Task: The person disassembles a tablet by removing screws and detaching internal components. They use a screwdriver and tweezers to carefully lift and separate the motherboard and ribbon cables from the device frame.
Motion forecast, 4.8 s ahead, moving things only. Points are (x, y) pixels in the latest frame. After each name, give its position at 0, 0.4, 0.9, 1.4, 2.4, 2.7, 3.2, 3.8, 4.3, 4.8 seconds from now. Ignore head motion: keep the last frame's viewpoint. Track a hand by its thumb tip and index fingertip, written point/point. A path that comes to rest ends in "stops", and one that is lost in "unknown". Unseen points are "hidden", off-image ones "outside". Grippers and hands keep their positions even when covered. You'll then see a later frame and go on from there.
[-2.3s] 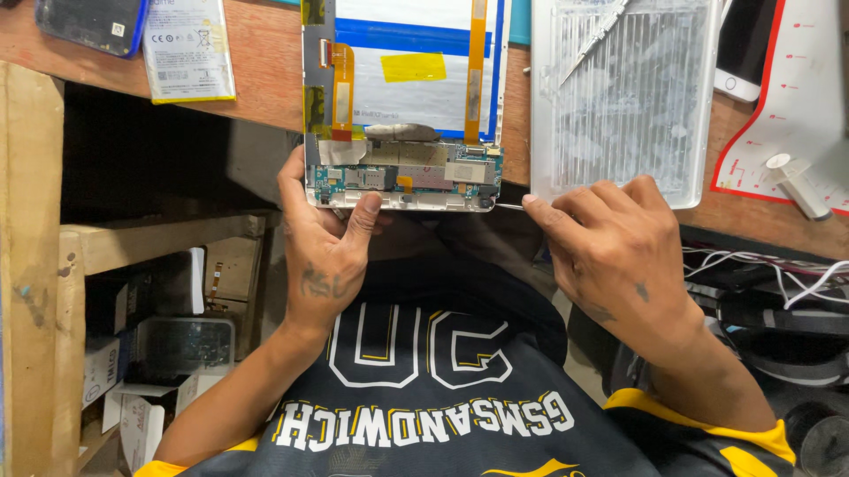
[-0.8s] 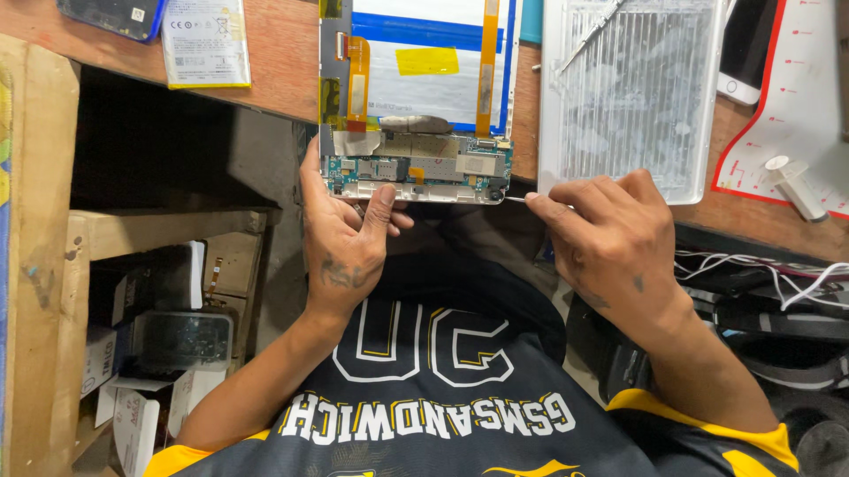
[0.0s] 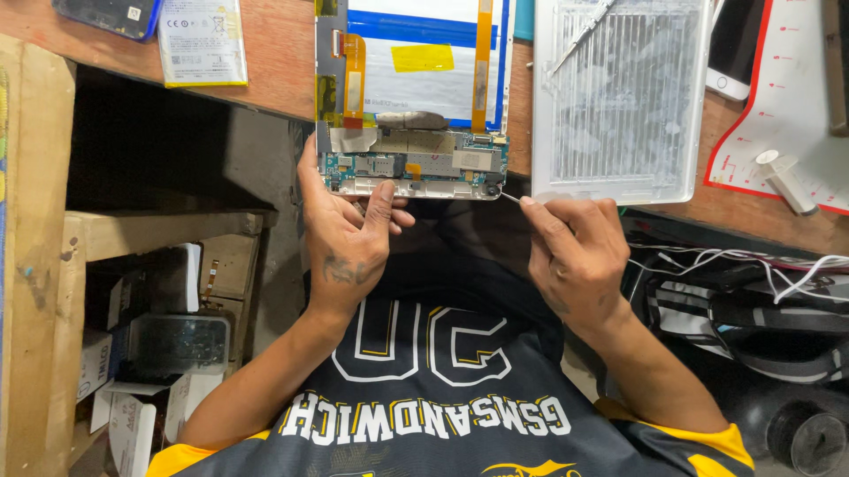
metal tweezers: (515, 200) (515, 215) (510, 201) (505, 200) (498, 200) (497, 199) (501, 199) (529, 217) (526, 196) (522, 172)
tablet motherboard: (415, 162) (415, 162) (415, 162) (415, 162) (415, 162) (415, 162) (415, 162) (415, 162) (406, 157) (401, 146)
left hand: (392, 183)/(331, 129) (388, 180)/(335, 130) (401, 198)/(394, 177) (442, 191)/(476, 203) (439, 189)/(474, 202) (439, 189)/(474, 201) (440, 188)/(477, 199) (438, 187)/(464, 193) (440, 185)/(452, 188) (449, 183)/(453, 180)
right hand: (536, 215)/(523, 196) (523, 227)/(526, 207) (530, 219)/(523, 197) (547, 235)/(517, 199) (530, 226)/(507, 195) (543, 236)/(507, 194) (523, 215)/(502, 191) (521, 225)/(514, 199) (474, 204)/(501, 139) (496, 163)/(505, 150)

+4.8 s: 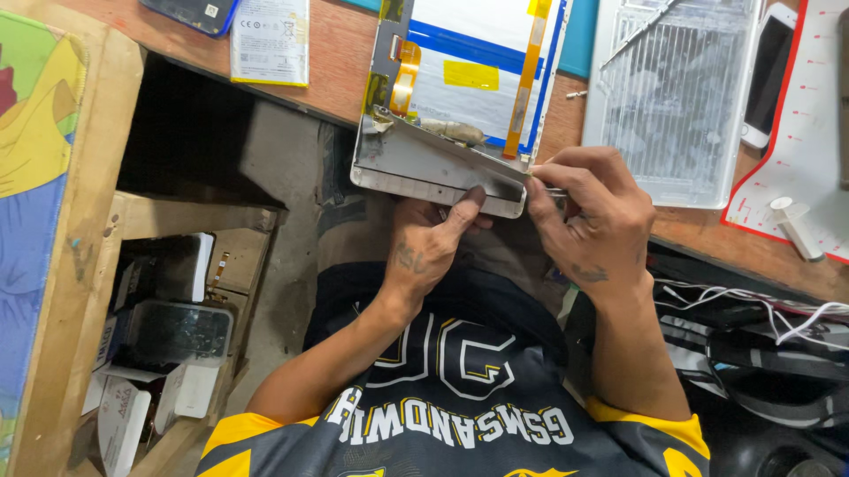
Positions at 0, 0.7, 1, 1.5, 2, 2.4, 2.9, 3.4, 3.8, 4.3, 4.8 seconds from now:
metal tweezers: (554, 193) (622, 190) (622, 211) (558, 269) (600, 259) (600, 243) (647, 230) (644, 235) (638, 243) (632, 243) (620, 226)
tablet motherboard: (444, 156) (508, 194) (510, 217) (534, 274) (582, 223) (573, 223) (561, 214) (496, 80) (479, 14) (472, 31) (471, 32)
left hand: (480, 197)/(482, 195) (419, 232)/(422, 212) (447, 210)/(446, 199) (473, 220)/(471, 214) (502, 242)/(519, 210) (501, 266)/(501, 235) (471, 229)/(481, 199) (393, 98)/(388, 97) outside (382, 37)/(389, 36) (386, 51)/(376, 56)
right hand: (530, 182)/(541, 171) (595, 192)/(587, 195) (600, 216)/(579, 220) (590, 272)/(528, 285) (561, 276)/(557, 248) (580, 247)/(563, 240) (618, 225)/(602, 214) (625, 236)/(606, 210) (614, 241)/(601, 220) (611, 245)/(596, 223) (592, 235)/(582, 210)

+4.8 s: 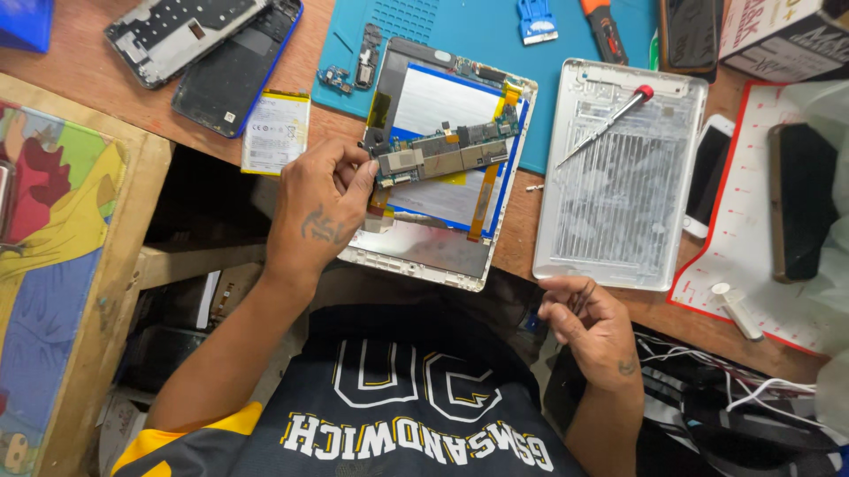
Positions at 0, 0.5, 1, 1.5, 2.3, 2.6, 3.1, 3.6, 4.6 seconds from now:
metal tweezers: (581, 299) (592, 204) (490, 18) (501, 42) stops
tablet motherboard: (444, 151) (436, 144) (436, 144) (432, 148) (431, 161) (418, 186) (206, 105) (72, 43) (90, 33)
left hand: (374, 165)/(366, 166) (346, 157)/(343, 152) (357, 161)/(348, 148) (359, 162)/(356, 158) (386, 199)/(364, 170) (372, 194)/(375, 186) (140, 134)/(147, 137) (52, 92)/(48, 92) (79, 96)/(89, 76)
right hand: (553, 310)/(547, 285) (581, 218)/(576, 180) (473, 21)/(470, 2) (479, 169)/(469, 111) (485, 191)/(498, 171) (468, 210)/(477, 186) (506, 227)/(512, 195) (503, 247)/(504, 223) (499, 259)/(498, 233)

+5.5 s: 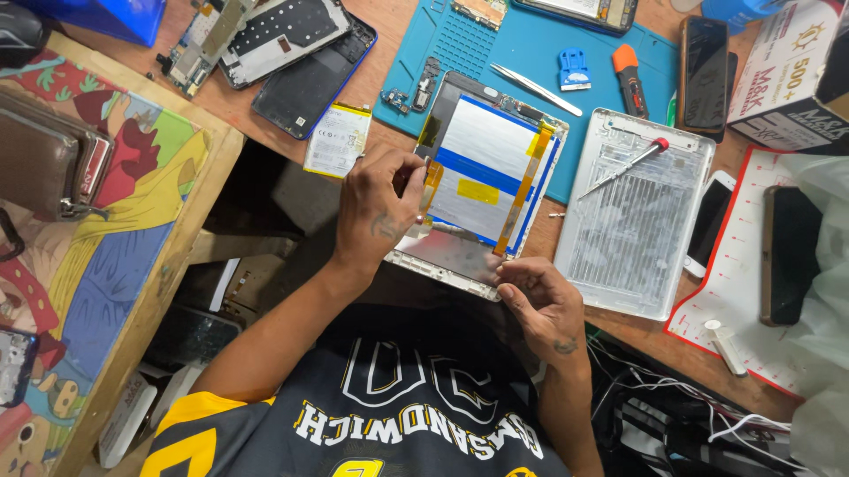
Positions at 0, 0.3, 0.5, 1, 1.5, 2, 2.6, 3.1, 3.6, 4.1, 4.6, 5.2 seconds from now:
short orange ribbon cable: (431, 186) (441, 177) (444, 171) (436, 180) (428, 188) (427, 186) (394, 152) (308, 112) (308, 94) (299, 103) stops
left hand: (423, 167)/(419, 167) (431, 163)/(419, 169) (441, 165)/(429, 153) (447, 172)/(432, 150) (425, 156)/(414, 159) (440, 196)/(417, 189) (404, 165)/(387, 160) (316, 120)/(300, 109) (308, 104)/(305, 90) (445, 243)/(444, 208) (454, 238)/(452, 234) (454, 245)/(453, 240)
right hand: (502, 288)/(504, 269) (503, 290)/(505, 272) (503, 291)/(504, 273) (500, 293)/(503, 276) (500, 295)/(503, 278) (497, 297)/(499, 279) (497, 292)/(499, 276) (500, 290)/(501, 276) (500, 288)/(500, 275) (500, 287)/(501, 274) (492, 271)/(511, 252) (521, 249)/(531, 250)

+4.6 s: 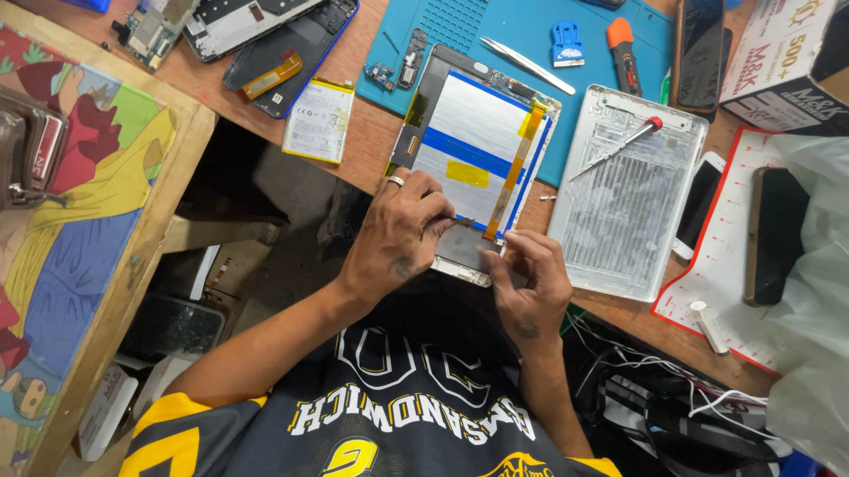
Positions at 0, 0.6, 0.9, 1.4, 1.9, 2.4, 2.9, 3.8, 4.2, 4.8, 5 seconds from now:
long orange ribbon cable: (513, 174) (522, 170) (534, 173) (543, 145) (579, 136) (524, 167) (521, 171) (516, 171) (528, 175) (463, 166) (463, 188)
opened tablet frame with battery: (463, 167) (469, 170) (486, 173) (486, 173) (484, 176) stops
small piece of yellow tape: (529, 126) (529, 126) (529, 126) (529, 126) (529, 126) (529, 126) (534, 135) (531, 135) (552, 138) (515, 130) (531, 144)
left hand: (449, 221)/(446, 218) (449, 229)/(448, 225) (487, 229)/(491, 202) (558, 160)/(571, 151) (605, 137)/(611, 125) (510, 217)/(527, 207) (501, 224)/(520, 217) (500, 223)/(516, 212) (495, 229)/(514, 220) (446, 206)/(447, 189) (430, 239)/(427, 227)
right hand: (489, 254)/(508, 235) (519, 231)/(530, 233) (516, 230)/(528, 230) (545, 212)/(563, 177) (513, 217)/(521, 192) (582, 133)/(587, 126) (553, 114)/(561, 122) (553, 117)/(562, 114) (559, 118)/(565, 112) (602, 173)/(616, 155) (570, 196)/(565, 159)

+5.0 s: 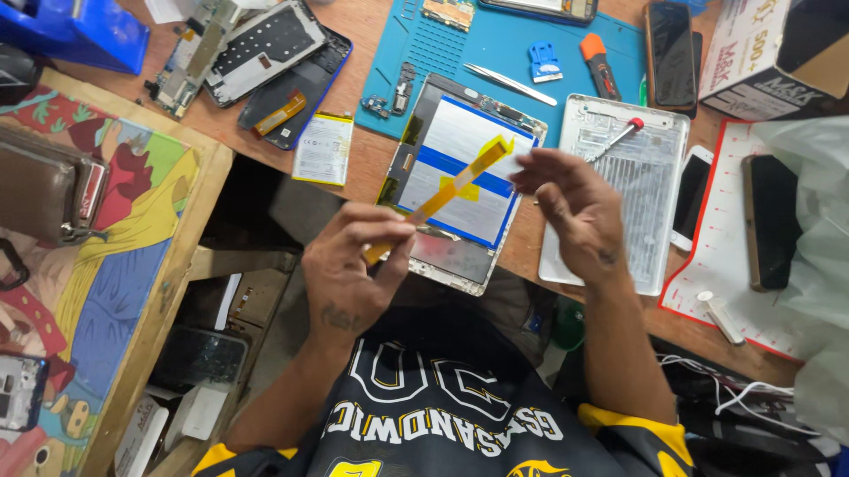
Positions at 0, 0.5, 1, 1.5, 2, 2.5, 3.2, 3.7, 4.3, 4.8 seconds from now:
long orange ribbon cable: (444, 195) (498, 228) (563, 223) (467, 198) (480, 235) (544, 204) (477, 246) (494, 229) (328, 144) (209, 39)
small piece of yellow tape: (499, 148) (542, 190) (541, 252) (508, 237) (515, 248) (408, 248) hidden hidden hidden hidden
left hand: (414, 240)/(407, 228) (463, 284)/(455, 255) (524, 266)/(524, 253) (501, 238)/(497, 238) (499, 256)/(495, 250) (395, 262)/(395, 259) (415, 274)/(404, 249) (460, 260)/(453, 276) (305, 180)/(314, 171) (198, 75)/(192, 74)
right hand: (539, 191)/(533, 159) (518, 211)/(547, 180) (540, 226)/(557, 240) (524, 253)/(546, 230) (535, 238)/(533, 239) (616, 198)/(608, 200) (534, 191)/(533, 183) (517, 207)/(543, 171) (596, 201)/(613, 184) (601, 219)/(613, 208)

